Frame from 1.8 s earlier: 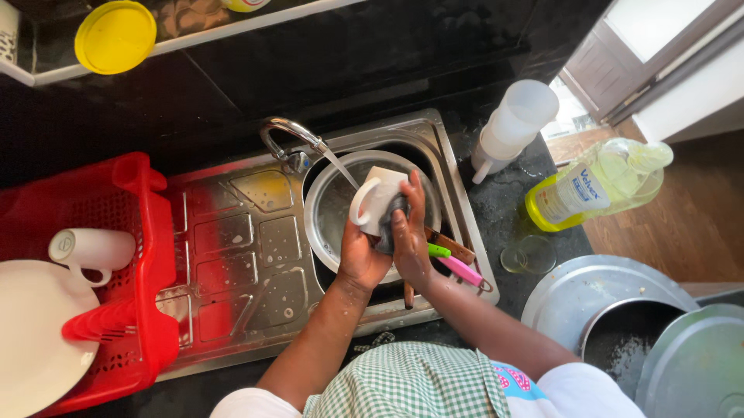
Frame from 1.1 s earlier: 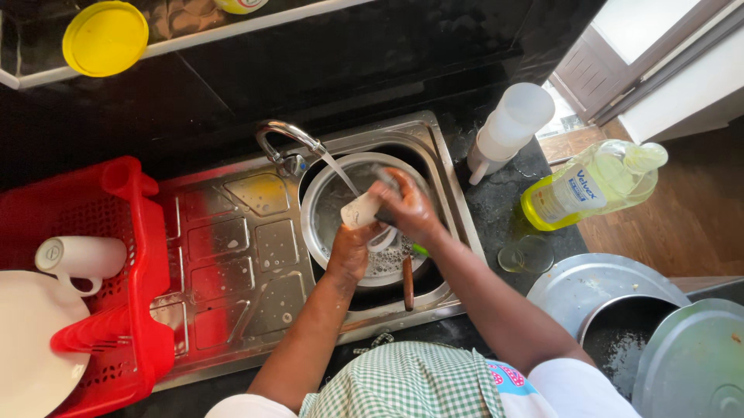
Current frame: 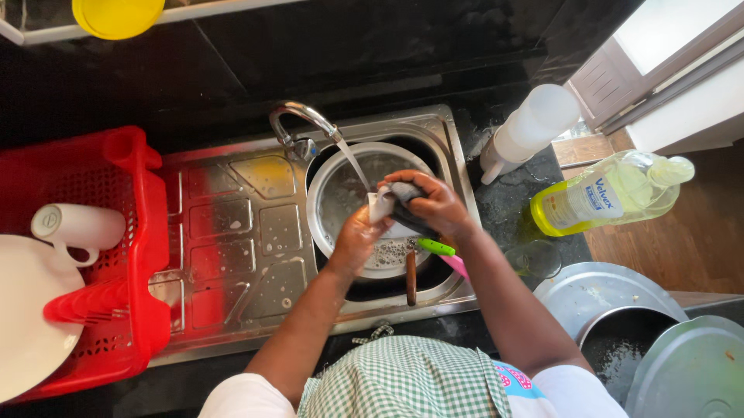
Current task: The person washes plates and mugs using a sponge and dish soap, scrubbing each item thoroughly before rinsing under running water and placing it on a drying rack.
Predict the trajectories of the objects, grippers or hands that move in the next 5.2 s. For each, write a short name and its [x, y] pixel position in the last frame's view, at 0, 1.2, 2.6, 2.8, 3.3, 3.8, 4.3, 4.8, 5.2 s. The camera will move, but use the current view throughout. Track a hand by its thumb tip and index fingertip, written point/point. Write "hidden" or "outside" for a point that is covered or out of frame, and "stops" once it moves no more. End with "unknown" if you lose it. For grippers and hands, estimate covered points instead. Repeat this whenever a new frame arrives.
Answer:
white mug: [382, 209] [389, 226] [364, 181] [362, 175] [364, 191] [365, 159] [358, 176] [367, 183] [365, 180]
dark grey sponge: [408, 207] [426, 221] [514, 199] [510, 212] stops
left hand: [398, 227]/[397, 213] [403, 256]/[390, 200] [373, 177]/[346, 161] [338, 163]/[360, 164] [332, 173]/[367, 178] [344, 142]/[364, 164] [342, 163]/[348, 164] [353, 167]/[363, 168] [347, 164]/[358, 160]
right hand: [409, 215]/[393, 186] [407, 239]/[401, 218] [462, 209]/[475, 211] [415, 201]/[416, 192] [347, 155]/[353, 165] [355, 184]/[390, 145] [372, 203]/[377, 204] [377, 193]/[389, 203] [391, 179]/[392, 204]

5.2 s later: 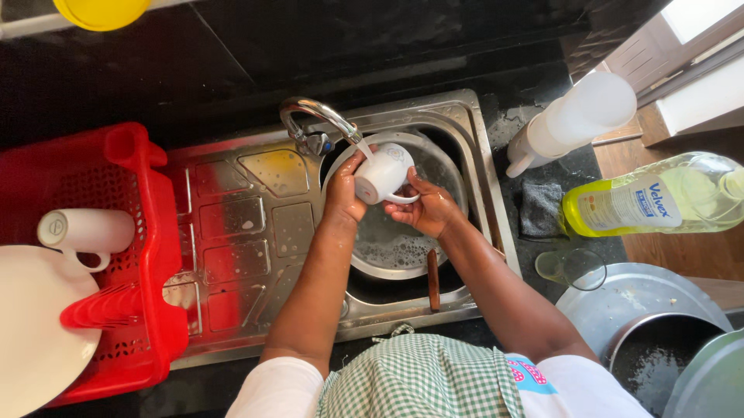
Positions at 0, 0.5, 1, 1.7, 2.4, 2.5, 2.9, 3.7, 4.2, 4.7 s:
white mug: [382, 174] [375, 169] [376, 173] [375, 172] [380, 160] [376, 164] [375, 156] [386, 165] [380, 184] [372, 177]
left hand: [362, 156]/[375, 151] [365, 177]/[379, 180] [355, 165]/[373, 176] [375, 169]/[350, 159] [368, 144]/[384, 155] [365, 145]/[380, 154] [362, 145]/[363, 151] [367, 152]/[365, 156] [387, 186]/[355, 182] [370, 168]/[363, 150]
right hand: [411, 172]/[412, 199] [393, 196]/[408, 193] [390, 190]/[394, 182] [399, 177]/[396, 204] [400, 192]/[407, 180] [403, 183]/[406, 178] [370, 189]/[366, 185] [414, 182]/[418, 171] [401, 173]/[394, 176] [367, 197]/[399, 137]

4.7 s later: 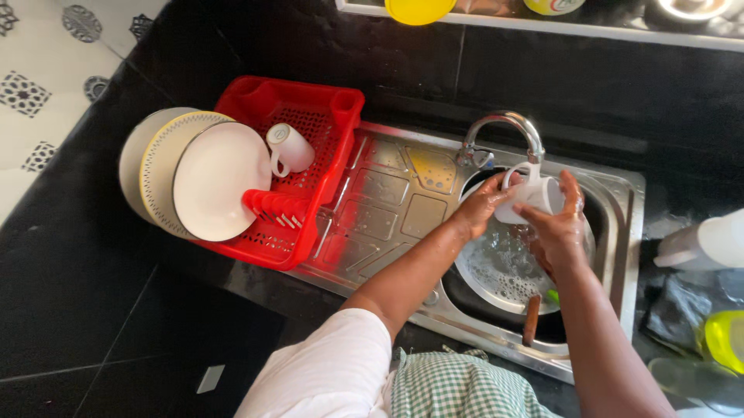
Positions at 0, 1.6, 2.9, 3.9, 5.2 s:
white mug: [529, 199] [330, 160] hidden [308, 164] [308, 164]
dark grey sponge: [689, 306] [689, 306] outside [630, 243] [529, 195]
clear drinking glass: [704, 376] [704, 376] [720, 379] [529, 189] [507, 199]
left hand: [524, 194]/[523, 178] [337, 174]/[381, 128] outside/[699, 340] [508, 171]/[528, 189] [516, 173]/[513, 187]
right hand: [513, 214]/[566, 179] [641, 307]/[640, 291] outside [694, 241]/[645, 224] [515, 222]/[509, 211]

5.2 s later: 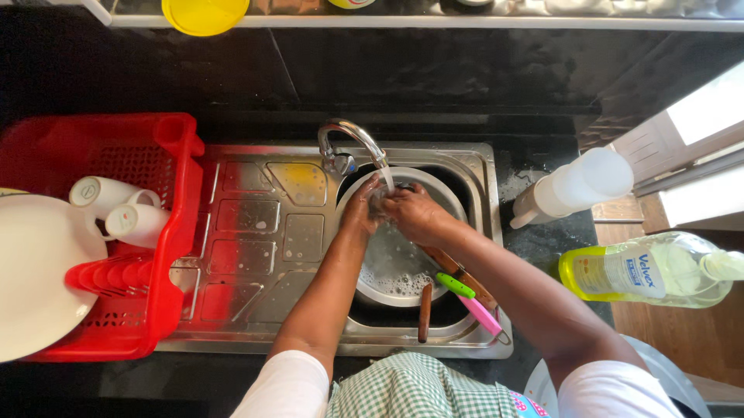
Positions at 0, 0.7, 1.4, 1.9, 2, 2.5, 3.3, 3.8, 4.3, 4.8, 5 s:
dark grey sponge: [395, 195] [417, 233] hidden hidden hidden hidden hidden [435, 226] [440, 218] [433, 218] [423, 218]
clear drinking glass: [378, 202] [399, 206] [413, 202] [421, 205] [413, 204] [415, 213] [433, 248] [415, 251] [428, 244] [427, 250] [432, 249]
left hand: [381, 173]/[384, 185] [400, 174]/[396, 180] [395, 173]/[404, 184] [389, 170]/[399, 177] [382, 171]/[393, 178] [383, 174]/[391, 183] [415, 237]/[432, 207] [399, 219]/[414, 217] [417, 215]/[431, 222] [413, 202]/[436, 208] [414, 214]/[434, 207]
right hand: [388, 226]/[380, 216] [413, 228]/[412, 227] [406, 228]/[392, 202] [400, 233]/[395, 202] [395, 234]/[392, 199] [394, 248]/[395, 209] [447, 202]/[432, 228] [428, 208]/[437, 214] [433, 215]/[437, 213] [430, 230]/[418, 204] [427, 232]/[414, 206]

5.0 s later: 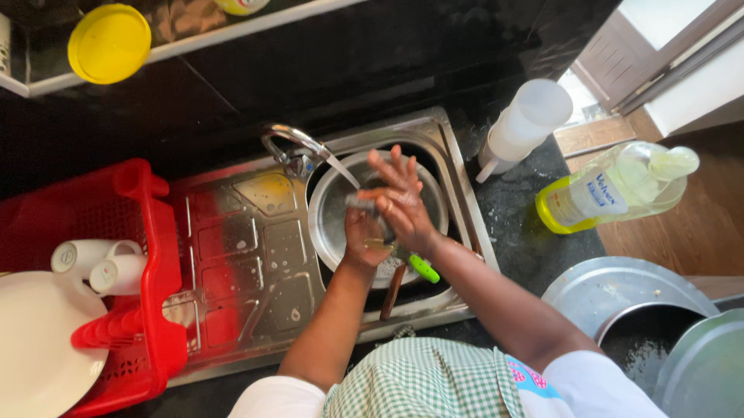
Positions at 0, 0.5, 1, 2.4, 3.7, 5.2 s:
dark grey sponge: [367, 200] [417, 166] [400, 168] [507, 226] stops
clear drinking glass: [375, 228] [401, 198] [381, 209] [351, 193] [359, 200] [362, 221]
left hand: [367, 196]/[383, 185] [378, 199]/[393, 199] [389, 218]/[390, 207] [325, 196]/[338, 206] [343, 171]/[356, 180] [380, 253]/[346, 209]
right hand: [381, 211]/[363, 189] [439, 157]/[399, 171] [385, 182]/[421, 143] [377, 204]/[377, 187] [361, 183]/[351, 201] [377, 206]/[369, 205]

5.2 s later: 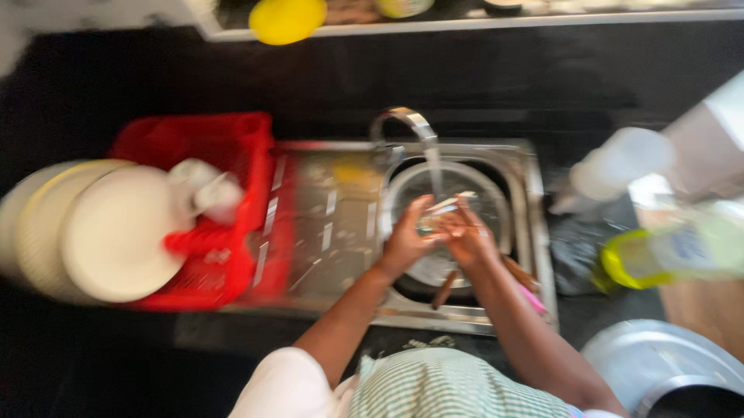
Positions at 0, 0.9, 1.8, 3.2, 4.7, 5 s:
dark grey sponge: [575, 258] [575, 258] [574, 265] [450, 249] [453, 234] [463, 252]
clear drinking glass: [445, 214] hidden [255, 169] [255, 169] [255, 169] hidden
yellow dish soap bottle: [672, 250] [672, 250] [672, 250] [589, 242] [591, 236] [678, 265]
left hand: [452, 248]/[433, 200] [255, 158]/[215, 158] [331, 187]/[324, 181] [429, 235]/[452, 235] [424, 209]/[459, 220] [448, 238]/[462, 240]
right hand: [458, 207]/[451, 204] [478, 262]/[472, 240] [577, 286]/[582, 290] [614, 272]/[634, 241] [585, 270]/[619, 242] [625, 273]/[678, 267]

